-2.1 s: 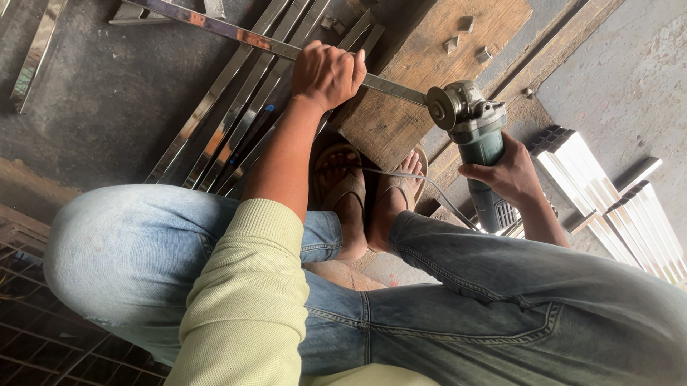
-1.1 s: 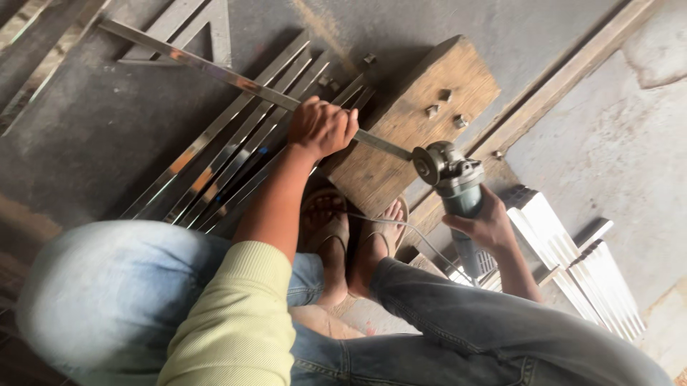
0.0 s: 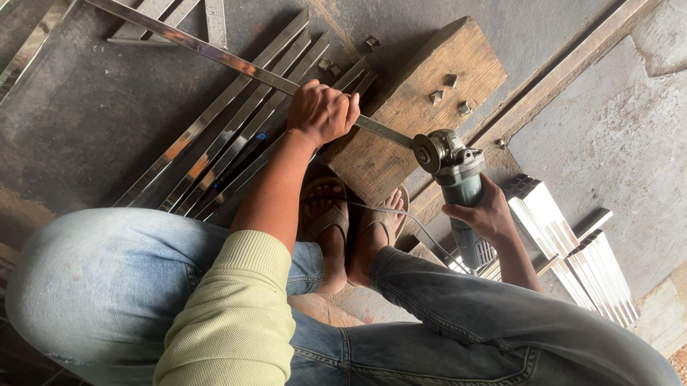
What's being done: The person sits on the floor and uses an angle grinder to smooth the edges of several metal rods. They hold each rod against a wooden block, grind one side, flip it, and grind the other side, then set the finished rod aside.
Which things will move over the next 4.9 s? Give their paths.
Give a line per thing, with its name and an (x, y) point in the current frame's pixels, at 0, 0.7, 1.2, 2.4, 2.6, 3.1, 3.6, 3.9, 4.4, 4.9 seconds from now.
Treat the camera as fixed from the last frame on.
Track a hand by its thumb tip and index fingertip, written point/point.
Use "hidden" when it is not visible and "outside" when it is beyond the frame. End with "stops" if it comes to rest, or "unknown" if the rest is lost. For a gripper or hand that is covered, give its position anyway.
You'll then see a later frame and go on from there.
shiny square metal rod: (255, 73) (275, 79) (282, 81) (295, 87) stops
green angle grinder: (463, 194) (467, 195) (467, 192) (469, 191) (469, 189) (468, 187) (467, 186) (467, 183) (465, 181) (477, 194)

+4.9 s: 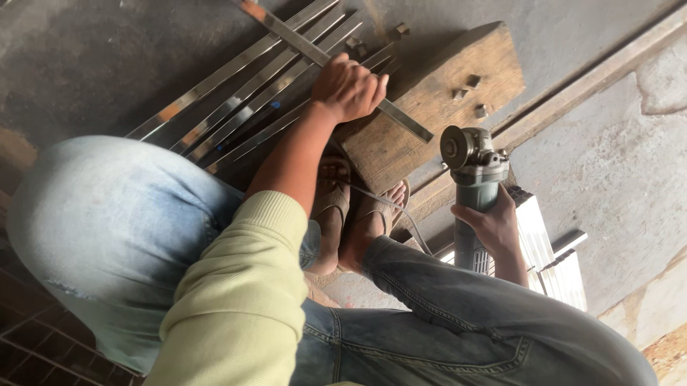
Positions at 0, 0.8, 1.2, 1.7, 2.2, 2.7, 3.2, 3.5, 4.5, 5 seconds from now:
shiny square metal rod: (323, 60) (296, 46) (328, 111) (352, 137) (360, 131) (383, 115) (362, 170) (367, 166) (354, 172) (354, 179)
green angle grinder: (477, 197) (477, 201) (477, 201) (479, 197) (480, 200) (484, 204) (483, 202) (478, 195) (474, 184) (476, 182)
left hand: (394, 72)/(365, 97) (383, 81)/(352, 78) (391, 111)/(363, 94) (404, 123)/(390, 111) (409, 118)/(389, 111) (439, 95)/(411, 105) (413, 150)/(394, 147) (399, 150)/(387, 142) (377, 165)/(378, 144) (379, 168)/(377, 147)
right hand: (455, 209)/(472, 188) (456, 212)/(475, 193) (456, 212)/(472, 196) (457, 209)/(474, 193) (457, 211)/(475, 194) (462, 214)/(479, 201) (459, 213)/(478, 197) (456, 205)/(475, 190) (452, 192)/(474, 175) (453, 192)/(473, 176)

